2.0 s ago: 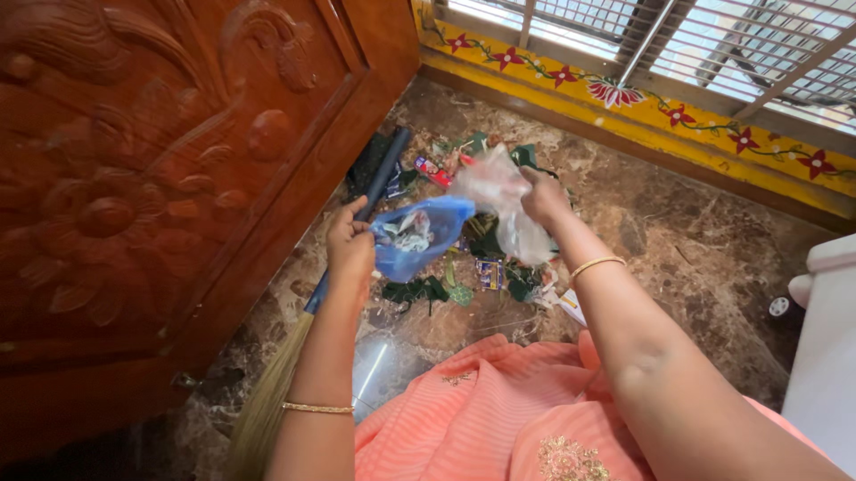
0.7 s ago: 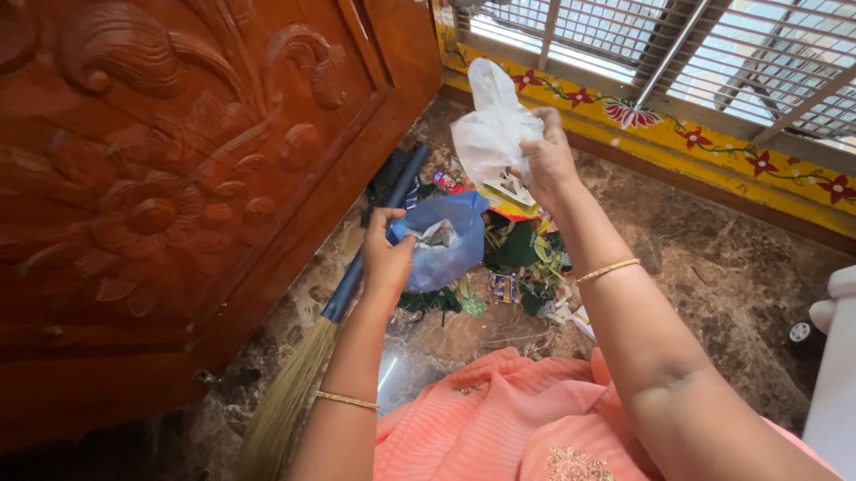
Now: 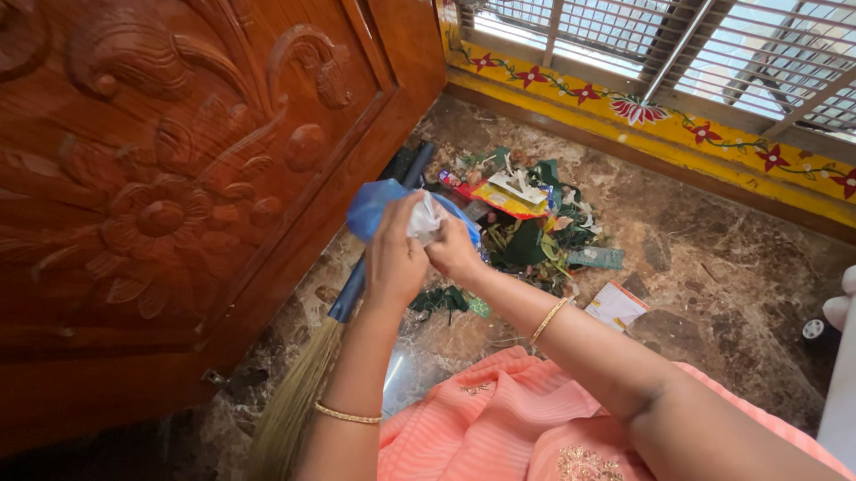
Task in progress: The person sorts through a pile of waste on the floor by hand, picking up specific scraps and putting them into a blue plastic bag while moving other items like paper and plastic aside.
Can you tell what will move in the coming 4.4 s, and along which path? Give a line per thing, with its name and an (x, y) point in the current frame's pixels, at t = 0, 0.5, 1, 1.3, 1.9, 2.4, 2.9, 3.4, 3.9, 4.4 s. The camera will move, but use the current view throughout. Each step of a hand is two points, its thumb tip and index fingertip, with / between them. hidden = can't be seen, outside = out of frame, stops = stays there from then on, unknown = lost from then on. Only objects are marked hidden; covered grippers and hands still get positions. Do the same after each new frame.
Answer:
blue plastic bag: (388, 214) (441, 237) (505, 248) (467, 252) (430, 252) (441, 255) (443, 257) stops
yellow and red wrapper: (506, 199) (506, 199) (506, 199) (506, 199) (506, 199) (506, 199) (511, 204) (540, 241) (558, 243) (531, 264)
left hand: (407, 239)/(421, 195) (488, 275)/(513, 250) (490, 283)/(513, 268) (430, 251)/(439, 224) (396, 239)/(396, 214) (406, 241)/(404, 218) (413, 241)/(408, 221) (420, 243)/(412, 225) stops
right hand: (417, 241)/(414, 225) (494, 276)/(507, 256) (460, 270)/(448, 247) (451, 287)/(433, 272) (522, 262)/(506, 227) (537, 253)/(529, 230) (521, 237)/(527, 227) (537, 282)/(540, 241) (532, 287)/(539, 234) (537, 287)/(560, 234)

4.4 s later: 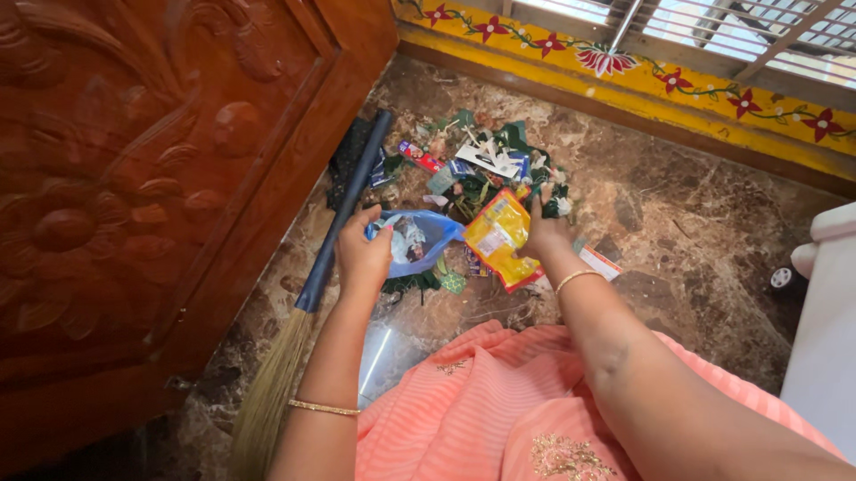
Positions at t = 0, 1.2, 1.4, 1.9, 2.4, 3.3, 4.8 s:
blue plastic bag: (415, 242) (423, 234) (394, 243) (343, 217) (444, 201) (421, 217) (375, 227)
yellow and red wrapper: (503, 239) (372, 177) (358, 206) (405, 289) hidden hidden (368, 240)
left hand: (388, 229)/(379, 211) (404, 223)/(369, 190) (396, 224)/(358, 173) (411, 235)/(403, 178) (467, 261)/(477, 211) (405, 221)/(382, 193) (361, 226)/(336, 202)
right hand: (516, 257)/(537, 199) (426, 162)/(440, 162) (392, 210)/(402, 190) (403, 259)/(401, 233) (443, 208)/(434, 205) (407, 255)/(407, 239) (533, 212)/(539, 197)

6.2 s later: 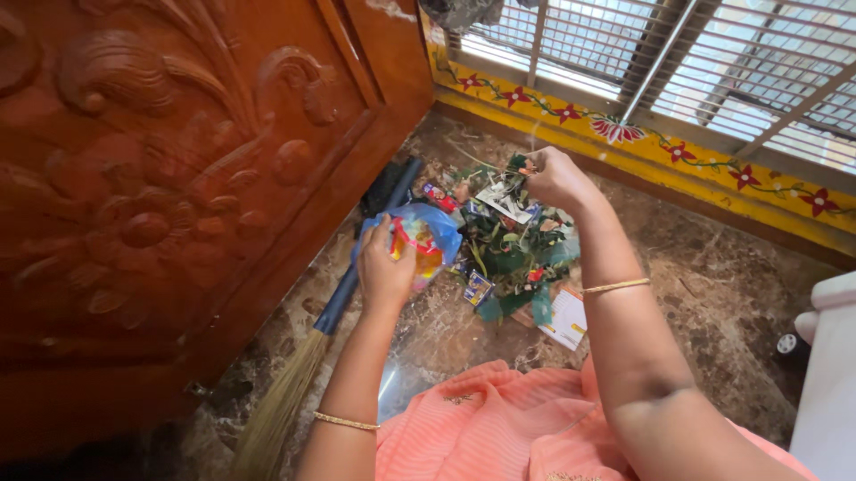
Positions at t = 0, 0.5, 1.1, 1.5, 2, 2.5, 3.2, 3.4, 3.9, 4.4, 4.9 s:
blue plastic bag: (420, 240) (434, 240) (489, 264) (452, 272) (440, 256) (461, 265) (415, 266) (420, 260) (419, 264) (422, 268) (428, 268)
yellow and red wrapper: (417, 249) (450, 256) (486, 264) (477, 264) (465, 265) (454, 265) (412, 261) (415, 259) (412, 263) (415, 264) (420, 266)
thin plant stem: (487, 163) (422, 209) hidden hidden hidden hidden (453, 275) (454, 270) (455, 277) (451, 281) (455, 284)
handful of green scraps and yellow flowers: hidden (575, 250) (575, 250) (575, 250) (575, 250) (575, 250) (550, 228) (543, 223) (526, 208) (551, 252) (537, 243)
left hand: (409, 244)/(386, 215) (431, 264)/(432, 215) (452, 281)/(450, 253) (408, 267)/(406, 243) (419, 250)/(406, 238) (426, 248)/(422, 251) (374, 235)/(387, 266) (378, 236)/(391, 263) (381, 236)/(395, 250) (389, 240)/(395, 243) (397, 243)/(389, 244)
right hand: (528, 184)/(524, 183) (446, 252)/(440, 239) (431, 287)/(426, 280) (423, 287)/(420, 272) (409, 276)/(404, 273) (408, 287)/(400, 290) (549, 270)/(559, 230) (552, 264)/(557, 247) (537, 208)/(536, 206) (557, 277)/(582, 246) (549, 263)/(557, 243)

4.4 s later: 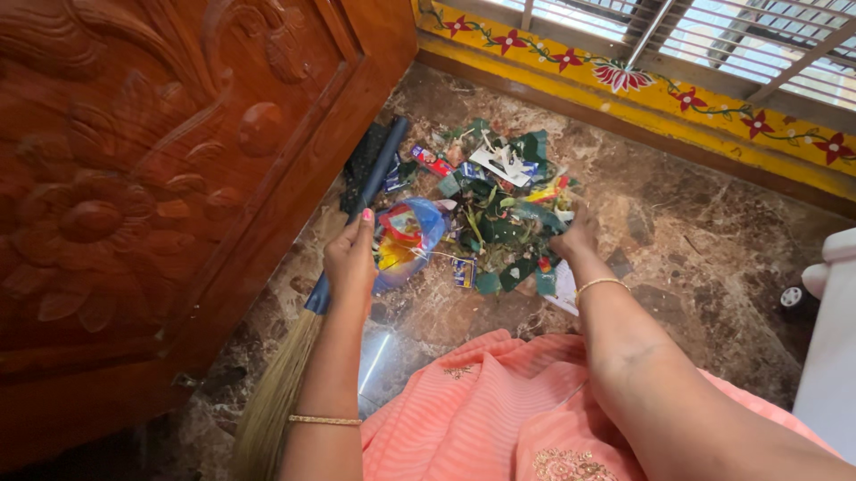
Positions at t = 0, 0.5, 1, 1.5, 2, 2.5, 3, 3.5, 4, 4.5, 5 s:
blue plastic bag: (407, 242) (413, 240) (414, 241) (416, 239) (415, 242) (425, 241) (423, 254) (421, 242) (450, 239) (422, 246) (354, 256)
yellow and red wrapper: (399, 238) (404, 239) (404, 239) (407, 240) (406, 242) (415, 244) hidden hidden hidden hidden hidden
handful of green scraps and yellow flowers: (546, 214) (531, 205) (528, 156) (526, 228) (536, 152) (535, 101) (419, 215) hidden hidden hidden hidden
left hand: (368, 213)/(375, 215) (377, 215)/(369, 216) (381, 215)/(372, 216) (385, 216)/(372, 218) (386, 217)/(371, 217) (399, 221)/(381, 217) (388, 211)/(409, 213) (437, 225)/(453, 230) (445, 231)/(449, 230) (393, 212)/(408, 214) (392, 215)/(408, 219)
right hand: (551, 239)/(577, 205) (543, 225)/(552, 203) (537, 162)/(541, 159) (529, 251)/(537, 229) (529, 171)/(538, 171) (517, 123)/(508, 106) (423, 209)/(411, 209) (420, 247)/(423, 247) (425, 258)/(429, 255) (418, 241)/(412, 209) (400, 267)/(385, 264)

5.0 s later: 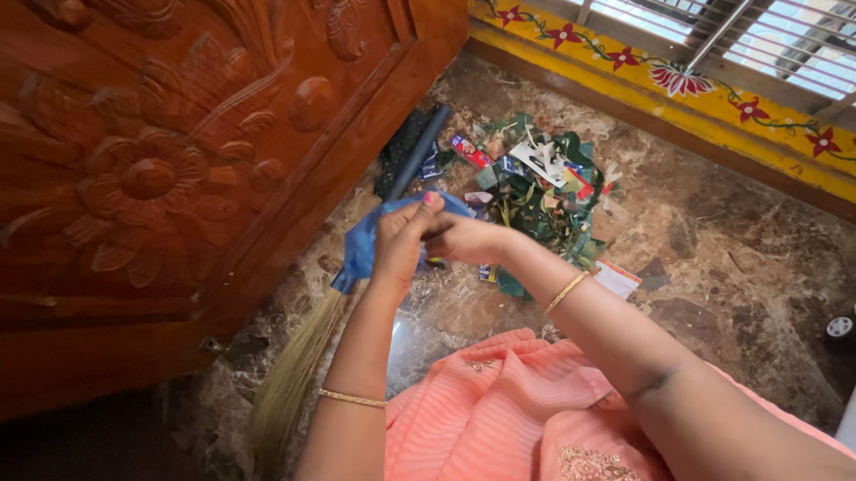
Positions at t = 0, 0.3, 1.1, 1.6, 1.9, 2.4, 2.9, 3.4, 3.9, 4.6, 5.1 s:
blue plastic bag: (388, 235) (449, 225) (417, 210) (429, 208) (441, 239) (444, 220) (454, 221) (461, 219) (457, 223) (440, 236) (405, 232)
yellow and red wrapper: hidden hidden (412, 214) (422, 207) (425, 207) (429, 209) (448, 210) (455, 210) (449, 214) hidden hidden
small pale green scrap: hidden hidden hidden (450, 238) (444, 218) (426, 228) (441, 223) (446, 222) (442, 226) hidden hidden
white paper with orange edge: (615, 279) (615, 279) (615, 279) (615, 279) (615, 279) (615, 279) (611, 263) (664, 172) (619, 139) (453, 207) (441, 224)
brown cardboard piece: hidden hidden hidden hidden hidden (595, 218) (595, 218) (576, 178) (626, 187) stops
long green fabric strip: (583, 270) (583, 270) (583, 270) (583, 270) (583, 270) (583, 270) (583, 270) (612, 200) (606, 196) stops
left hand: (430, 197)/(444, 203) (466, 223)/(468, 223) (389, 186)/(398, 182) (399, 187)/(395, 180) (435, 198)/(423, 187) (413, 190)/(405, 180) (422, 191)/(412, 182) (430, 191)/(418, 181) stops
right hand: (428, 251)/(414, 247) (413, 258)/(408, 260) (463, 192)/(456, 180) (454, 255)/(460, 256) (436, 236)/(442, 229) (579, 228)/(596, 218) (561, 251)/(598, 245) (600, 169)/(607, 154) (604, 136)/(605, 114) (435, 198)/(424, 201) (430, 199)/(417, 208)

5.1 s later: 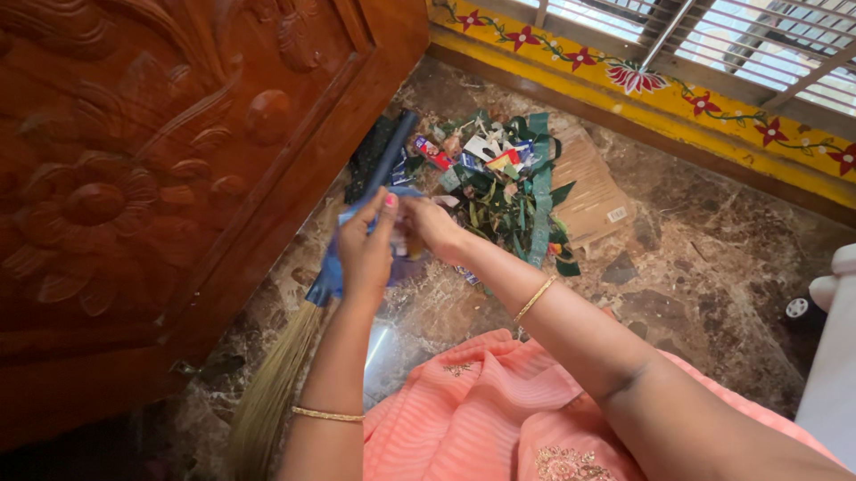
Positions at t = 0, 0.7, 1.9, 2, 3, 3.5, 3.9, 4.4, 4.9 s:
blue plastic bag: (374, 243) (359, 243) (415, 240) (415, 237) (424, 235) (426, 235) (428, 253) stops
white paper with orange edge: (400, 235) hidden (399, 237) (400, 233) (408, 231) (409, 234) (418, 237) (409, 239) (401, 241)
long green fabric strip: (540, 198) (540, 198) (540, 198) (538, 176) (495, 233) (496, 248) (464, 197) (367, 210) (395, 185)
left hand: (393, 201)/(387, 194) (407, 208)/(421, 223) (378, 204)/(379, 203) (378, 202)/(380, 201) (397, 206)/(382, 197) (405, 209)/(385, 198) (451, 241)/(415, 200) (394, 224)/(399, 213) (386, 200)/(387, 196)
right hand: (400, 208)/(388, 218) (405, 271)/(383, 249) (534, 230)/(544, 218) (542, 218)/(544, 216) (501, 207)/(545, 177) (510, 194)/(521, 202) (430, 160)/(431, 163) (390, 220)/(370, 200) (413, 177)/(399, 170)

